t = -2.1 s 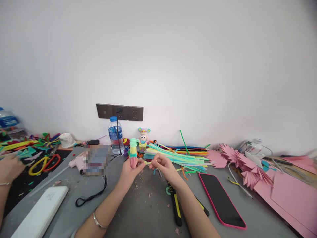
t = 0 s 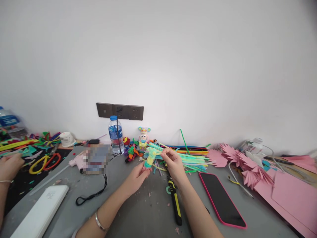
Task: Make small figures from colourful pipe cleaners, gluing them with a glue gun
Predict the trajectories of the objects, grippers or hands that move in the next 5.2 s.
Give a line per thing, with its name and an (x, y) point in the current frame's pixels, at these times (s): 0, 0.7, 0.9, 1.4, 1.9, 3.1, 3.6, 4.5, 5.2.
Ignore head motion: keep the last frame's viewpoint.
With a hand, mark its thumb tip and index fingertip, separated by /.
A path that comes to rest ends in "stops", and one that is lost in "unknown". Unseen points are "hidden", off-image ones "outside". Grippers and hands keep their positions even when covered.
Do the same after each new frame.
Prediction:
green, yellow and pink pipe cleaner figure: (150, 161) (137, 153) (140, 155) (140, 154) (139, 154) (143, 156) stops
black and yellow pliers: (174, 196) (174, 196) (174, 196) (174, 196) (174, 196) (164, 196) (164, 198) (164, 200) (174, 200)
pale yellow pipe cleaner: (159, 168) (155, 166) (155, 166) (156, 167) (155, 168) (166, 172) stops
left hand: (152, 169)/(151, 172) (147, 161)/(145, 164) (148, 163)/(146, 165) (147, 163)/(145, 166) (147, 162)/(144, 164) (151, 165)/(149, 167) (150, 165)/(148, 168) (152, 169)/(144, 176) (152, 166)/(150, 168)
right hand: (161, 153)/(163, 156) (155, 159)/(156, 163) (154, 160)/(155, 164) (155, 157)/(157, 158) (173, 203)/(181, 183) (171, 219)/(167, 202) (172, 224)/(168, 209) (167, 227)/(161, 199) (175, 224)/(170, 206)

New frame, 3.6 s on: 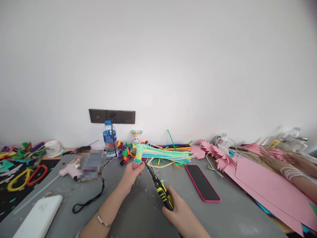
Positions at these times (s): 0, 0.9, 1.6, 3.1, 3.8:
black and yellow pliers: (160, 187) (160, 191) (168, 190) (176, 181) (176, 181)
tiny yellow pipe cleaner snippet: hidden hidden (147, 165) (146, 179) (146, 181)
left hand: (146, 162)/(143, 166) (148, 165)/(140, 173) (148, 163)/(145, 166) (140, 158)/(140, 162) (140, 161)/(140, 162)
right hand: (168, 210)/(163, 199) (164, 212)/(157, 191) (170, 208)/(165, 196) (148, 179)/(147, 179) (98, 181)/(96, 188)

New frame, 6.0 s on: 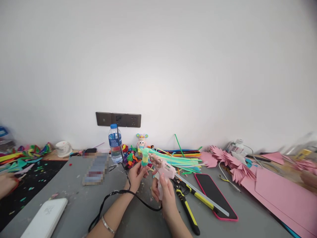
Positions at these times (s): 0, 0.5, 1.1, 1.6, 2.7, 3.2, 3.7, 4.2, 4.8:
green, yellow and pink pipe cleaner figure: (145, 159) (145, 160) (145, 158) hidden (145, 157) (146, 156) (144, 156) (146, 159) (153, 166)
pink hot glue gun: (165, 171) (165, 171) (169, 172) (92, 153) (81, 170) stops
tiny yellow pipe cleaner snippet: (151, 189) (151, 189) (151, 189) (151, 189) hidden hidden (153, 187) (155, 180) (171, 157)
right hand: (162, 174)/(153, 176) (161, 175)/(154, 179) (163, 176)/(154, 176) (89, 160)/(92, 160) (112, 193)/(115, 199) (154, 188)/(151, 188) (155, 187)/(153, 188) (156, 180)/(156, 181) (172, 157)/(172, 159)

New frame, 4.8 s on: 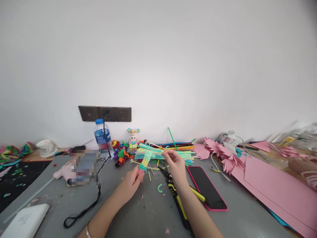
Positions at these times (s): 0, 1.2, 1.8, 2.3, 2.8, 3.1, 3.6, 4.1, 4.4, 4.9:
tiny yellow pipe cleaner snippet: (163, 153) (155, 159) (155, 159) (156, 159) (155, 159) hidden hidden hidden hidden hidden
left hand: (143, 172)/(140, 179) (144, 175)/(145, 176) (144, 176)/(145, 176) (144, 175)/(144, 176) (144, 174)/(145, 174) (143, 174)/(145, 173) (143, 174)/(145, 171) (143, 174)/(145, 172) (141, 172)/(143, 169) (139, 173)/(144, 167)
right hand: (163, 152)/(164, 154) (157, 157)/(158, 161) (157, 158)/(158, 161) (159, 157)/(159, 159) (157, 157)/(157, 161) (158, 158)/(157, 161) (158, 158)/(157, 161) (157, 158)/(157, 161) (159, 158)/(158, 158) (151, 163)/(148, 160)

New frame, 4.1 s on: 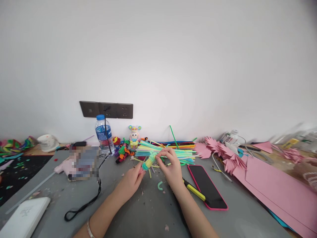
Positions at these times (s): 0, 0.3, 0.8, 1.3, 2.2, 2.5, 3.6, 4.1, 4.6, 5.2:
green, yellow and pink pipe cleaner figure: (148, 163) (147, 160) (147, 164) (148, 165) (149, 164) (150, 165) (143, 158) (147, 160) (146, 160) (141, 164)
left hand: (143, 171)/(145, 169) (141, 169)/(143, 166) (139, 170)/(145, 164) (140, 170)/(146, 165) (140, 170)/(145, 165) (140, 171)/(145, 167) (144, 169)/(144, 162) (149, 174)/(150, 172) (133, 158)/(133, 160) (133, 158)/(132, 159)
right hand: (159, 156)/(158, 158) (160, 155)/(159, 155) (152, 160)/(149, 157) (155, 158)/(152, 160) (158, 156)/(157, 159) (164, 153)/(164, 157) (152, 160)/(148, 159) (145, 167)/(142, 163) (145, 167)/(145, 160) (144, 172)/(140, 159)

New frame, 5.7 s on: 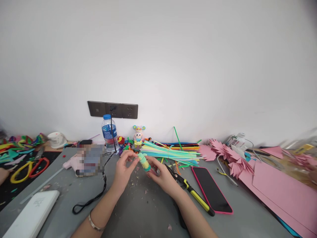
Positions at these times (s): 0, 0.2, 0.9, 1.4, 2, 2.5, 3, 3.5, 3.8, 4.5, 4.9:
green, yellow and pink pipe cleaner figure: (145, 163) (145, 164) (147, 162) (147, 163) (147, 163) (147, 163) (147, 163) (146, 164) (146, 162) (153, 155) (149, 158)
left hand: (138, 158)/(137, 159) (137, 158)/(137, 160) (138, 158)/(139, 158) (138, 158)/(138, 157) (138, 158)/(140, 156) (138, 158)/(141, 157) (136, 157)/(140, 155) (137, 157)/(139, 158) (135, 155)/(139, 155) (139, 158)/(141, 157) (149, 170)/(149, 169)
right hand: (149, 173)/(144, 159) (149, 172)/(144, 159) (150, 169)/(145, 159) (151, 170)/(146, 159) (151, 169)/(145, 158) (151, 170)/(145, 158) (150, 169)/(145, 158) (150, 171)/(144, 160) (149, 169)/(145, 158) (154, 160)/(153, 156) (151, 164)/(154, 162)

